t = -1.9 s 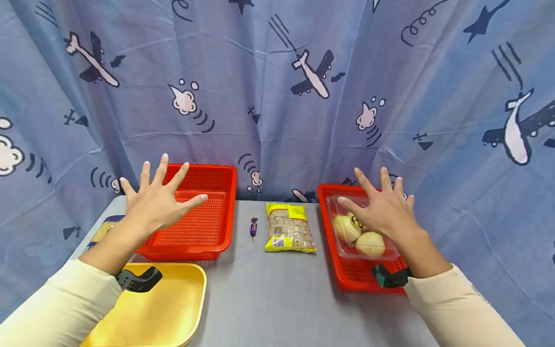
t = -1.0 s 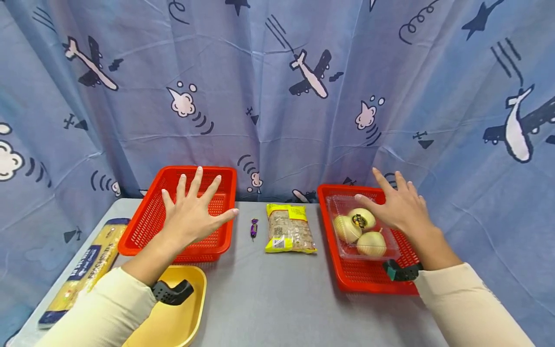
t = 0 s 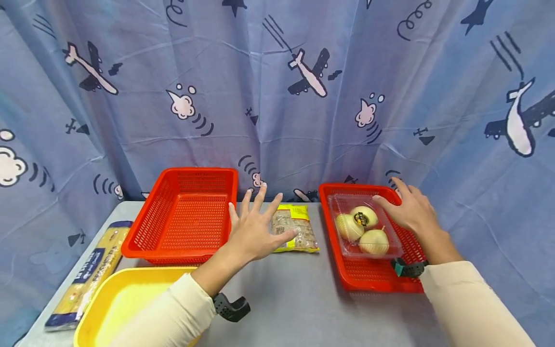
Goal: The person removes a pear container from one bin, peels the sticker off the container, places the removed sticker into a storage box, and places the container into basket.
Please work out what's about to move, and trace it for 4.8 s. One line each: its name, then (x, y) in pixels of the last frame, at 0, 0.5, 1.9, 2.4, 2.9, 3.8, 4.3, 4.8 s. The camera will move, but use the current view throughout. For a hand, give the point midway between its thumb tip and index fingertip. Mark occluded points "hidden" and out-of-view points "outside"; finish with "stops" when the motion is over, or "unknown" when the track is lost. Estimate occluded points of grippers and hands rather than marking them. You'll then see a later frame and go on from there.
clear plastic container of pears: (365, 227) (365, 227) (365, 227) (365, 227) (365, 227) (363, 224) (372, 219) (378, 217)
right hand: (393, 186) (397, 194) (399, 215) (390, 222) (392, 227) (386, 225) (399, 220) (408, 216)

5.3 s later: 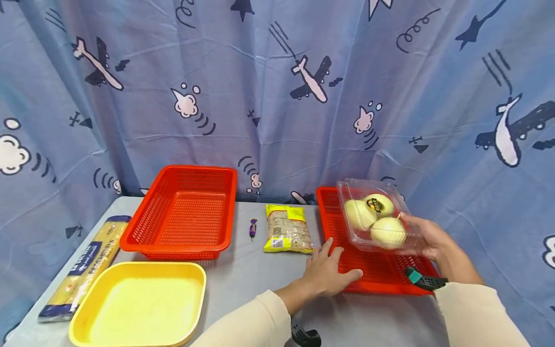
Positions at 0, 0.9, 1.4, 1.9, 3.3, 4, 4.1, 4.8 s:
clear plastic container of pears: (377, 216) (364, 211) (351, 208) (333, 211) (281, 260) (271, 274) (271, 275) (266, 278)
left hand: (361, 258) (346, 211) (331, 208) (311, 210) (264, 260) (255, 276) (254, 277) (250, 279)
right hand: (406, 216) (392, 211) (381, 210) (369, 219) (324, 271) (311, 285) (310, 286) (306, 288)

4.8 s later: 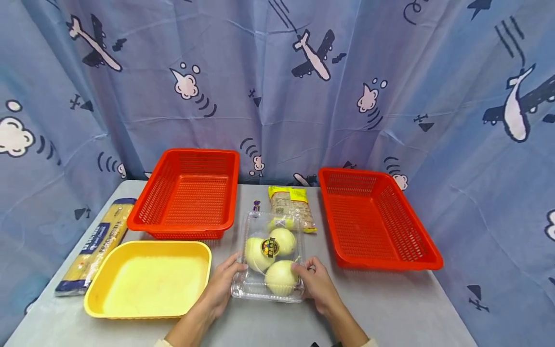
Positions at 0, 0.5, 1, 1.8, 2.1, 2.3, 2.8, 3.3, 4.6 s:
round black and yellow sticker: (270, 248) (270, 248) (270, 248) (270, 248) (270, 248) (270, 248) (254, 255) (256, 251) (258, 256)
right hand: (308, 266) (308, 265) (314, 241) (282, 231) (280, 233) (280, 236) (275, 239) (275, 239) (287, 240)

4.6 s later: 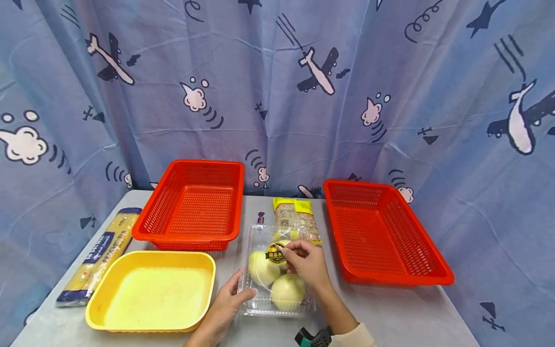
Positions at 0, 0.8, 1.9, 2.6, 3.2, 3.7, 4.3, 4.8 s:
round black and yellow sticker: (276, 254) (273, 257) (273, 257) (273, 258) (268, 253) (244, 242) (197, 238) (166, 248)
left hand: (258, 278) (250, 280) (168, 270) (137, 281) (136, 292) (132, 295) stops
right hand: (293, 250) (290, 254) (290, 254) (289, 254) (286, 253) (264, 242) (218, 237) (187, 247)

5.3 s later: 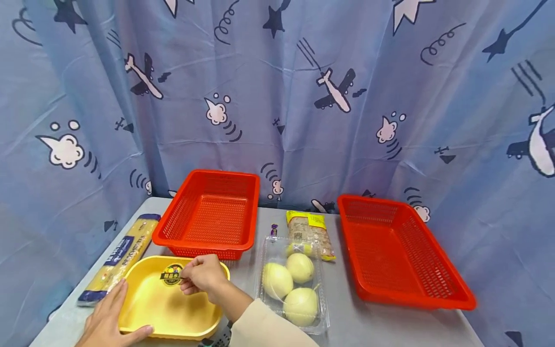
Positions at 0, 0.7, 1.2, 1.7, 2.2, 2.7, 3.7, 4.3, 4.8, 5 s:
round black and yellow sticker: (173, 275) (175, 294) stops
right hand: (193, 271) (193, 292) (193, 293) (192, 288) (187, 281) (191, 278) (226, 289) (258, 294) (317, 265) (331, 259)

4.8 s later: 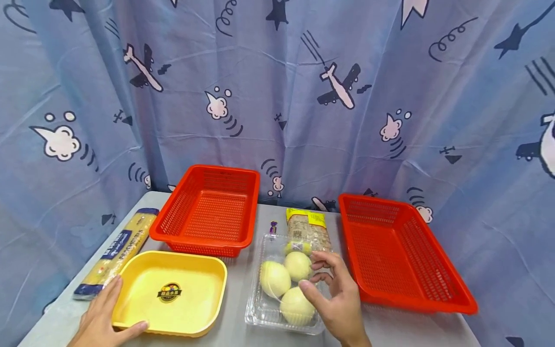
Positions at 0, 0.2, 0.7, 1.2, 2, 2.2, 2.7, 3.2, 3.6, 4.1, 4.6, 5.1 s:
right hand: (315, 267) (330, 260) (333, 255) (322, 262) (318, 268) stops

